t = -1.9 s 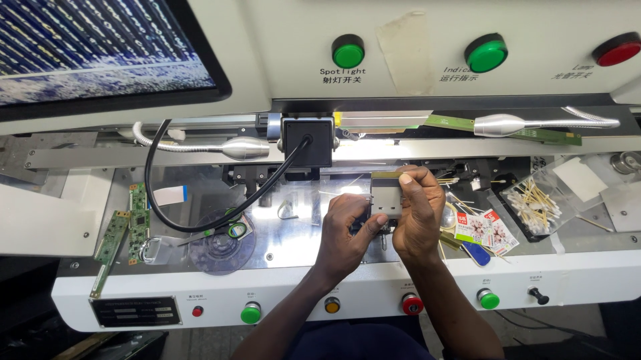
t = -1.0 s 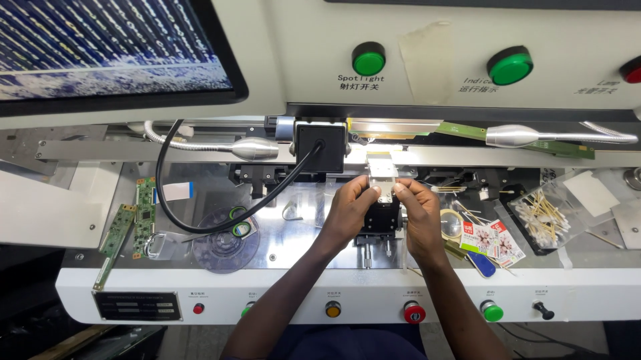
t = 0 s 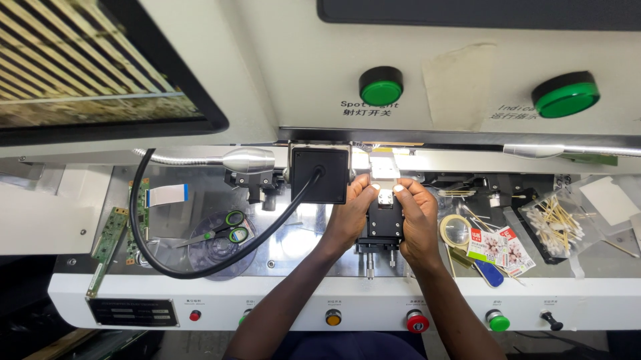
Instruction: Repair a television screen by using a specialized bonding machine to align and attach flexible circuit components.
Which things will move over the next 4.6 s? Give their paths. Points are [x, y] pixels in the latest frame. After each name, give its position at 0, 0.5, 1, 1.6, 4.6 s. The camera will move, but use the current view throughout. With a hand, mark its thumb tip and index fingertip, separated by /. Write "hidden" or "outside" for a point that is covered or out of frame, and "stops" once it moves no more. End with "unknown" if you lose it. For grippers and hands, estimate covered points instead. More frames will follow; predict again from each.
silver metal film holder plate: [385, 182] [387, 184] [390, 184] [383, 179] [399, 244]
amber flexible circuit film: [382, 154] [384, 154] [387, 155] [381, 151] [398, 214]
silver micrometer adjustment knob: [370, 268] [370, 268] [370, 268] [368, 267] [372, 326]
left hand: [378, 188]/[380, 196] [380, 187]/[388, 196] [385, 187]/[393, 195] [375, 183]/[368, 197] [337, 342]/[332, 339]
right hand: [396, 186]/[390, 186] [397, 187]/[391, 188] [398, 188]/[390, 187] [375, 282]/[369, 275] outside

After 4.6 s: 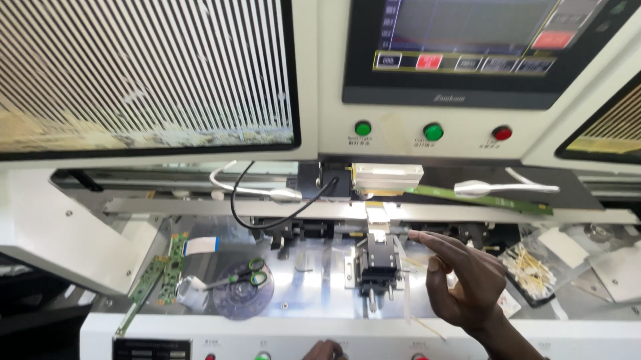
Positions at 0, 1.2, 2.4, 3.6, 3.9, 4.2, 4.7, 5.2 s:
silver micrometer adjustment knob: [372, 303] [372, 303] [378, 309] [379, 296] [379, 295] stops
left hand: [344, 357]/[339, 355] [335, 358]/[334, 354] outside outside/[346, 359] [349, 358]/[347, 355] stops
right hand: [437, 254]/[423, 237] [427, 167]/[445, 126] [384, 320]/[377, 314] [375, 307]/[376, 314] [375, 308]/[376, 310] stops

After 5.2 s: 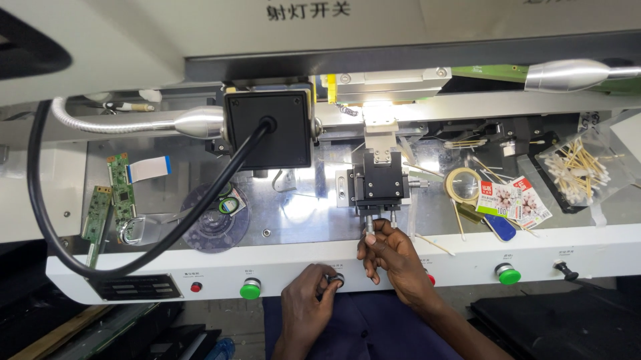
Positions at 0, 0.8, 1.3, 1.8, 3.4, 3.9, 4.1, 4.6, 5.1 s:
silver micrometer adjustment knob: [370, 228] [366, 226] [360, 226] [362, 223] [375, 258] stops
right hand: [366, 236]/[366, 235] [372, 243]/[363, 232] [361, 238]/[346, 234] [363, 233]/[358, 236] unknown

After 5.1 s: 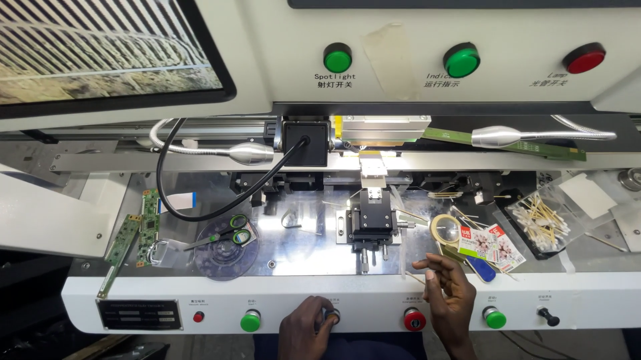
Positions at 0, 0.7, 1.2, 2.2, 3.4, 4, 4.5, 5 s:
wooden cotton swab: [417, 279] [414, 276] [410, 263] [409, 263] [410, 263] [410, 262] [412, 263] [418, 267]
right hand: [429, 273]/[427, 257] [417, 272]/[409, 267] [415, 255]/[409, 248] [416, 259]/[409, 254] [414, 258]/[410, 253] [415, 258]/[410, 252] [419, 258]/[413, 253] [430, 262]/[423, 256]

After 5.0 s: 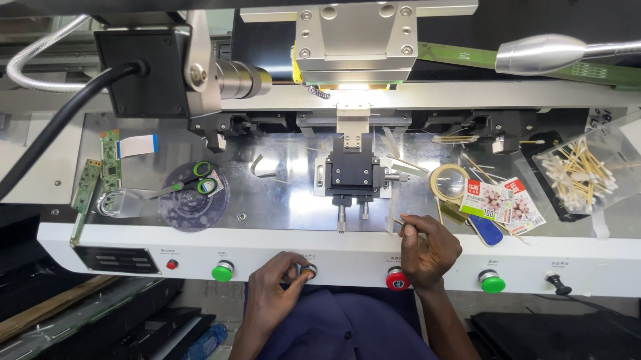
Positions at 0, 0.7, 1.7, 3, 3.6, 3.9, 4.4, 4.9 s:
amber flexible circuit film: [452, 213] [452, 213] [452, 213] [452, 213] [452, 213] [437, 200] [441, 201] [459, 317]
wooden cotton swab: [405, 224] [410, 226] [395, 205] [459, 214] hidden hidden hidden hidden
left hand: [309, 271]/[307, 268] [312, 273]/[308, 268] [301, 252]/[295, 247] [291, 253]/[291, 252] [293, 255]/[291, 250] [290, 255]/[290, 250] [291, 256]/[290, 253] [293, 258]/[293, 255]
right hand: [411, 226]/[404, 218] [416, 227]/[409, 220] [398, 202]/[392, 192] [449, 228]/[445, 215] [461, 208]/[477, 187] [441, 203]/[462, 191] [452, 202]/[457, 201] [459, 248]/[464, 252]

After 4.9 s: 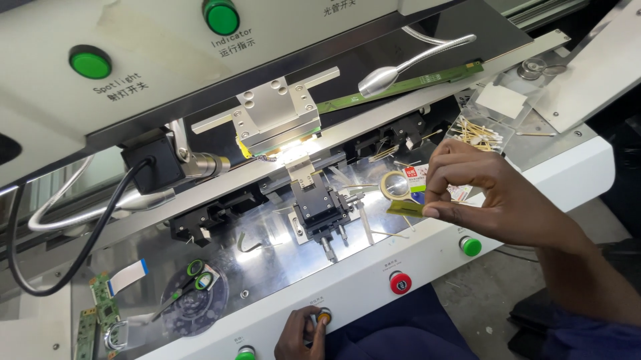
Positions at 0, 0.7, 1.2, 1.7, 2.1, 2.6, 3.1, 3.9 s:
amber flexible circuit film: [407, 208] [397, 234] [394, 237] [394, 237] [393, 235] [393, 231] [391, 224] [390, 225]
right hand: [422, 211]/[429, 215] [412, 223]/[435, 225] [411, 225]/[433, 228] [412, 227]/[431, 231] [413, 223]/[427, 228] [411, 222]/[427, 226] stops

